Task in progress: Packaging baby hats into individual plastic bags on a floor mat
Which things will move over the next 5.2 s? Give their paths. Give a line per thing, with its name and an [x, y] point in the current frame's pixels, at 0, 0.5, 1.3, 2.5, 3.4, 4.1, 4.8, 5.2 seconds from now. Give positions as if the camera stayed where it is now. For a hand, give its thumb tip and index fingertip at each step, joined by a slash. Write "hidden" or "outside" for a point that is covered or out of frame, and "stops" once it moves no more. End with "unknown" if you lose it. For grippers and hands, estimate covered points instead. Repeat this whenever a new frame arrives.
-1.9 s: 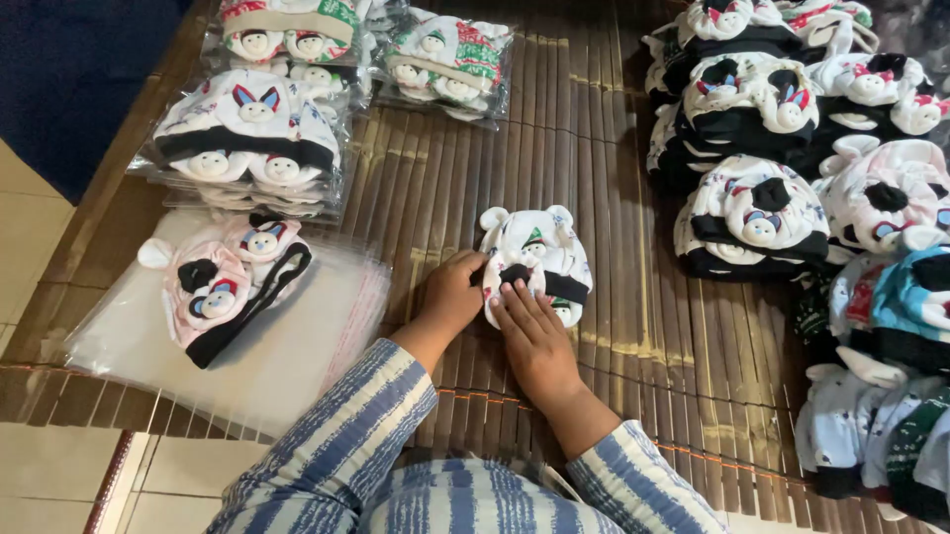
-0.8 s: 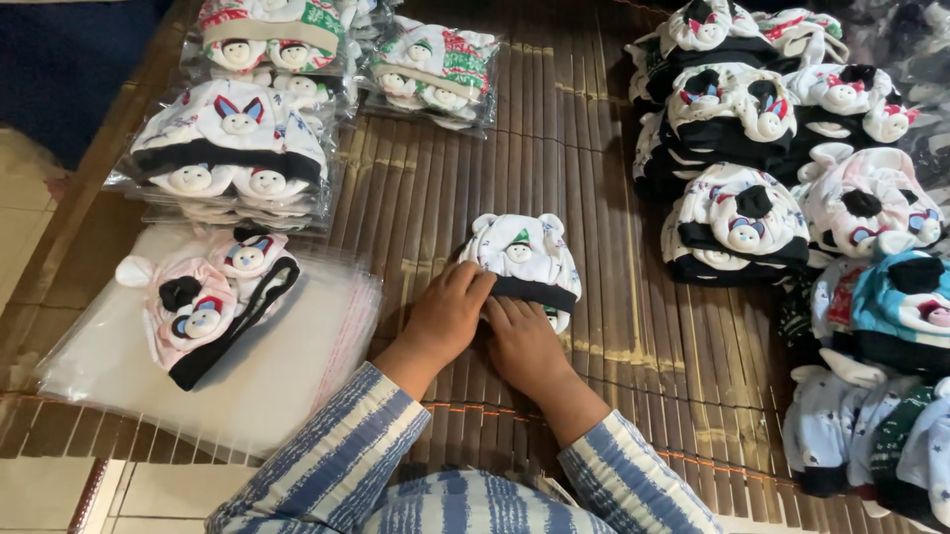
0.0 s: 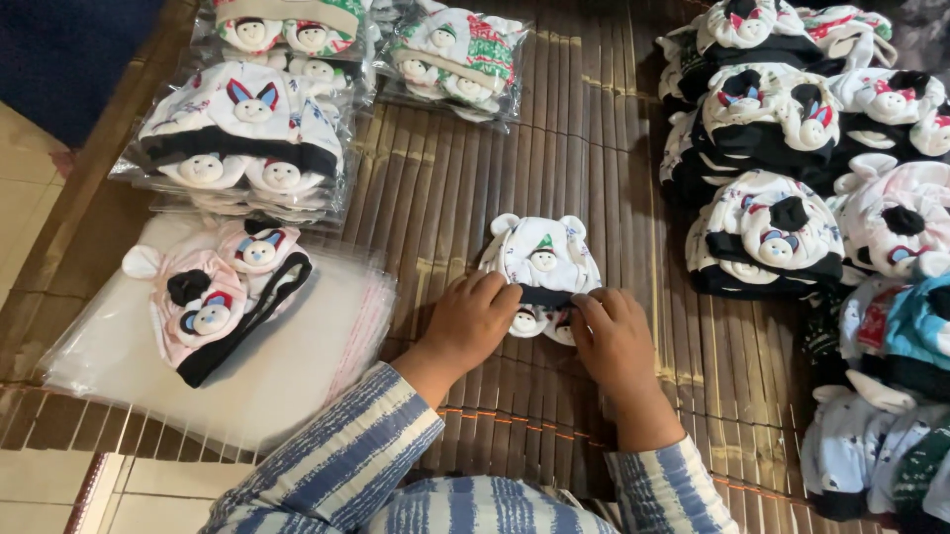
white baby hat set with black brim and snowman faces: [540, 279] [540, 281] [534, 278] [513, 291] [513, 291] [513, 291] [513, 291] [515, 283]
clear plastic bag: hidden hidden hidden hidden [279, 369] [321, 368] [418, 337] [422, 318]
left hand: [515, 295]/[513, 294] [506, 305]/[512, 303] [527, 270]/[524, 227] [268, 376]/[237, 327] [308, 338]/[305, 346] [306, 332]/[291, 292] [410, 333]/[395, 290] [404, 317]/[379, 274]
right hand: [574, 309]/[572, 298] [588, 329]/[580, 315] [533, 272]/[534, 229] [430, 326]/[422, 301] [325, 320]/[335, 337] [406, 313]/[397, 311] [531, 334]/[519, 320] [559, 304]/[578, 313]

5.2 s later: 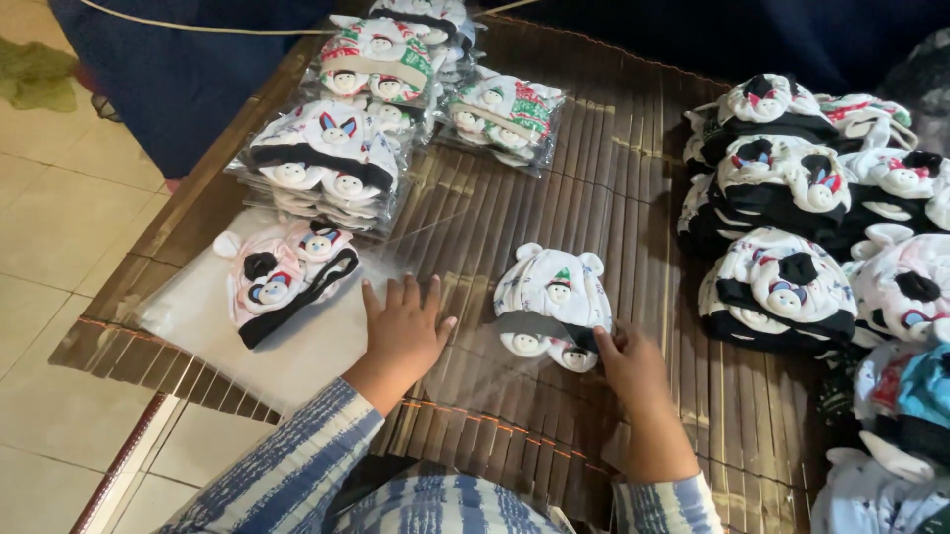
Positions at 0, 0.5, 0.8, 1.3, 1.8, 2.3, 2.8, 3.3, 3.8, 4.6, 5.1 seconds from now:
white baby hat set with black brim and snowman faces: [554, 306] [559, 311] [611, 327] [622, 328] [617, 323] [615, 316] [613, 310] [610, 311] [602, 314] [613, 314] [639, 311]
clear plastic bag: [468, 320] [464, 313] [458, 313] [467, 302] [467, 302] [467, 302] [467, 302] [468, 313] [475, 318] [490, 286] [492, 266]
left hand: [450, 321]/[433, 282] [448, 317]/[450, 274] [446, 313]/[462, 281] [568, 337]/[553, 324] [590, 327]/[570, 301] [598, 334]/[597, 294] [579, 313]/[590, 313] [456, 419]/[470, 369] [437, 415]/[460, 381] [481, 345]/[503, 328] [503, 341]/[499, 329]
right hand: [594, 333]/[611, 346] [598, 329]/[611, 321] [658, 336]/[671, 325] [641, 334]/[673, 349] [622, 332]/[663, 337] [605, 334]/[645, 304] [568, 354]/[596, 314] [592, 355]/[606, 319] [593, 351]/[605, 319] [610, 342]/[626, 316] [636, 337]/[660, 312]

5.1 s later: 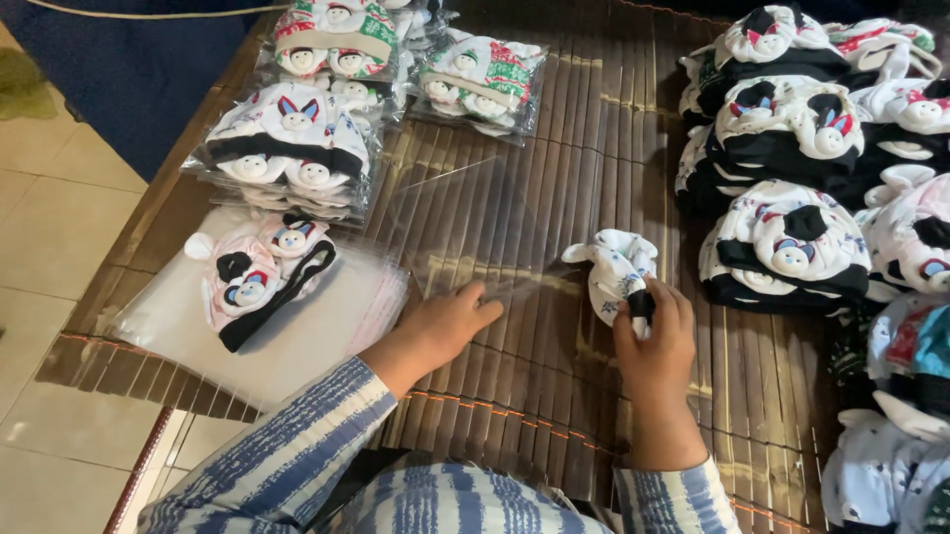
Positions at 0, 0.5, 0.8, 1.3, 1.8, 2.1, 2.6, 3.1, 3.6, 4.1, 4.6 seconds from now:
white baby hat set with black brim and snowman faces: [620, 280] [525, 330] [533, 351] [570, 324] [562, 313] [547, 312] [546, 310] [558, 304] [550, 296] [554, 292] [538, 292]
clear plastic bag: [468, 245] [473, 236] [470, 239] [476, 243] [470, 241] [467, 245] [491, 249] [507, 252] [523, 261] [524, 276] [520, 280]
left hand: [487, 321]/[484, 309] [497, 325]/[499, 304] [488, 306]/[489, 295] [498, 309]/[505, 297] [488, 310]/[504, 279] [489, 303]/[502, 274] [529, 309]/[545, 291] [552, 341]/[567, 311] [554, 348]/[574, 315] [571, 354]/[593, 323] [553, 334]/[573, 300]
right hand: [624, 306]/[646, 279] [563, 387]/[568, 343] [568, 386]/[562, 340] [590, 349]/[610, 319] [576, 335]/[605, 310] [559, 341]/[581, 313] [550, 344]/[570, 310] [567, 354]/[594, 323] [558, 354]/[579, 317] [558, 338]/[569, 317] [538, 364]/[548, 331]

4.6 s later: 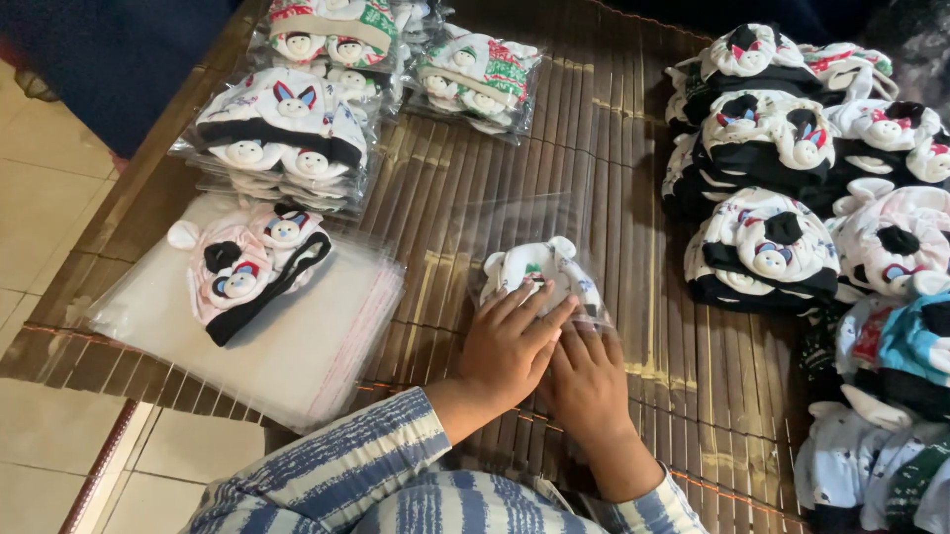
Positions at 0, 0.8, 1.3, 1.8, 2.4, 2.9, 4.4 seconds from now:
white baby hat set with black brim and snowman faces: [540, 288] [524, 263] [515, 240] [510, 225] [511, 226] [512, 225] [533, 256]
clear plastic bag: [534, 274] [523, 258] [516, 250] [512, 248] [516, 254] [517, 261] [526, 291]
left hand: [557, 329]/[580, 296] [553, 329]/[566, 302] [555, 329]/[573, 303] [549, 332]/[571, 305] [461, 283]/[444, 241] [464, 286]/[444, 254] [530, 265]/[519, 215]
right hand: [537, 359]/[548, 327] [520, 331]/[523, 286] [506, 310]/[506, 271] [499, 299]/[504, 257] [601, 377]/[579, 373] [576, 288]/[579, 285] [538, 254]/[537, 216]

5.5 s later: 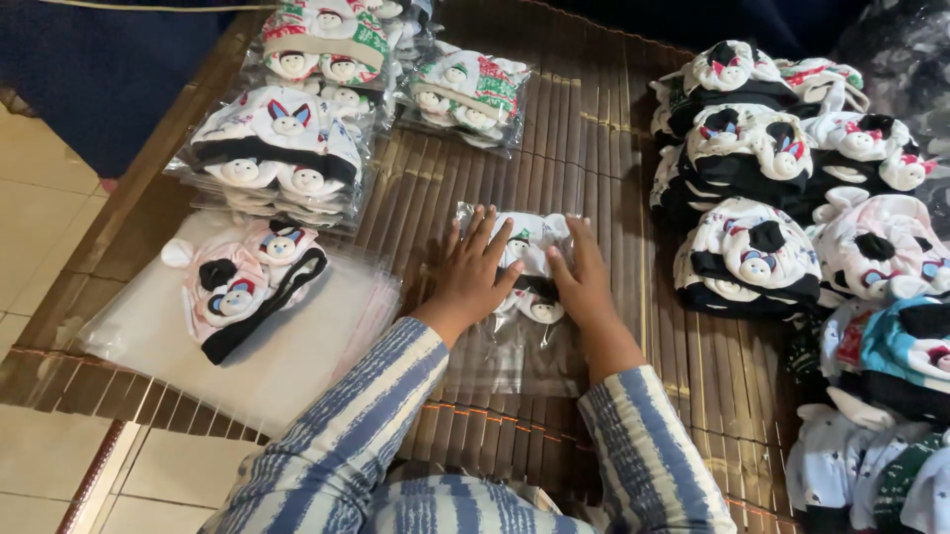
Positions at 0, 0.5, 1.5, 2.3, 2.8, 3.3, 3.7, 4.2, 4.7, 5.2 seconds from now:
white baby hat set with black brim and snowman faces: [527, 268] [522, 266] [525, 267] [527, 266] [533, 264] [541, 276] [540, 276] [542, 279] [553, 277] [548, 283]
clear plastic bag: [521, 298] [520, 296] [521, 297] [523, 294] [533, 269] [541, 277] [540, 276] [542, 279] stops
left hand: [521, 265]/[510, 220] [451, 309]/[441, 278] [452, 316]/[450, 311] [453, 315]/[445, 292] [457, 289]/[453, 257] [452, 329]/[480, 308] [454, 324]/[480, 297] [457, 327]/[474, 295] [536, 282]/[535, 254] [555, 264]/[559, 223]
right hand: [548, 250]/[565, 216] [595, 321]/[595, 321] [588, 332]/[588, 327] [587, 336]/[585, 328] [608, 317]/[605, 312] [599, 347]/[601, 338] [599, 346]/[597, 342] [595, 350]/[601, 345] [580, 265]/[602, 239] [565, 260]/[567, 228]

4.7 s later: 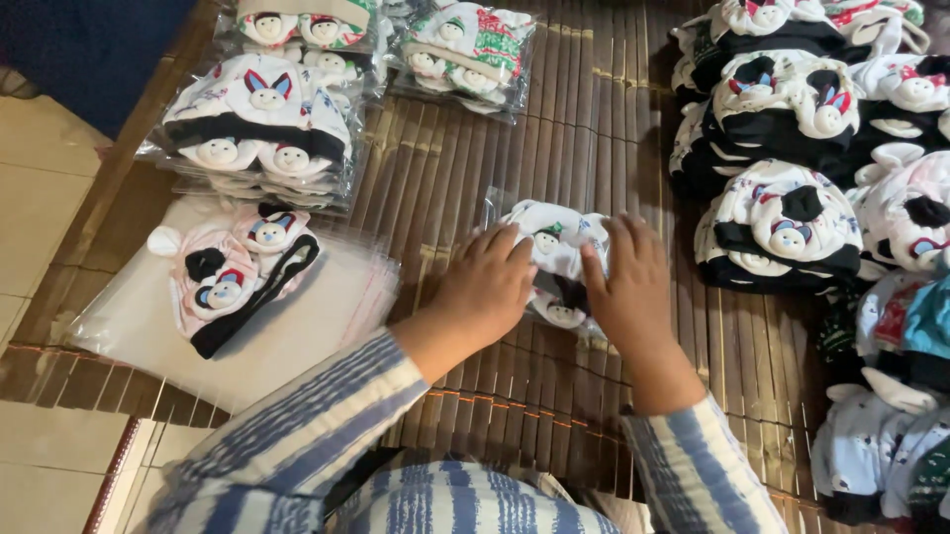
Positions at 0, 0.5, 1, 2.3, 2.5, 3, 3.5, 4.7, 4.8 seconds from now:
left hand: [533, 268]/[532, 238] [555, 246]/[559, 201] [550, 249]/[557, 208] [547, 247]/[554, 209] [546, 248]/[554, 208] [542, 251]/[553, 210] [544, 245]/[552, 210] [543, 247]/[552, 208] [543, 248]/[546, 199]
right hand: [580, 249]/[604, 219] [565, 242]/[568, 207] [558, 246]/[562, 215] [554, 244]/[560, 214] stops

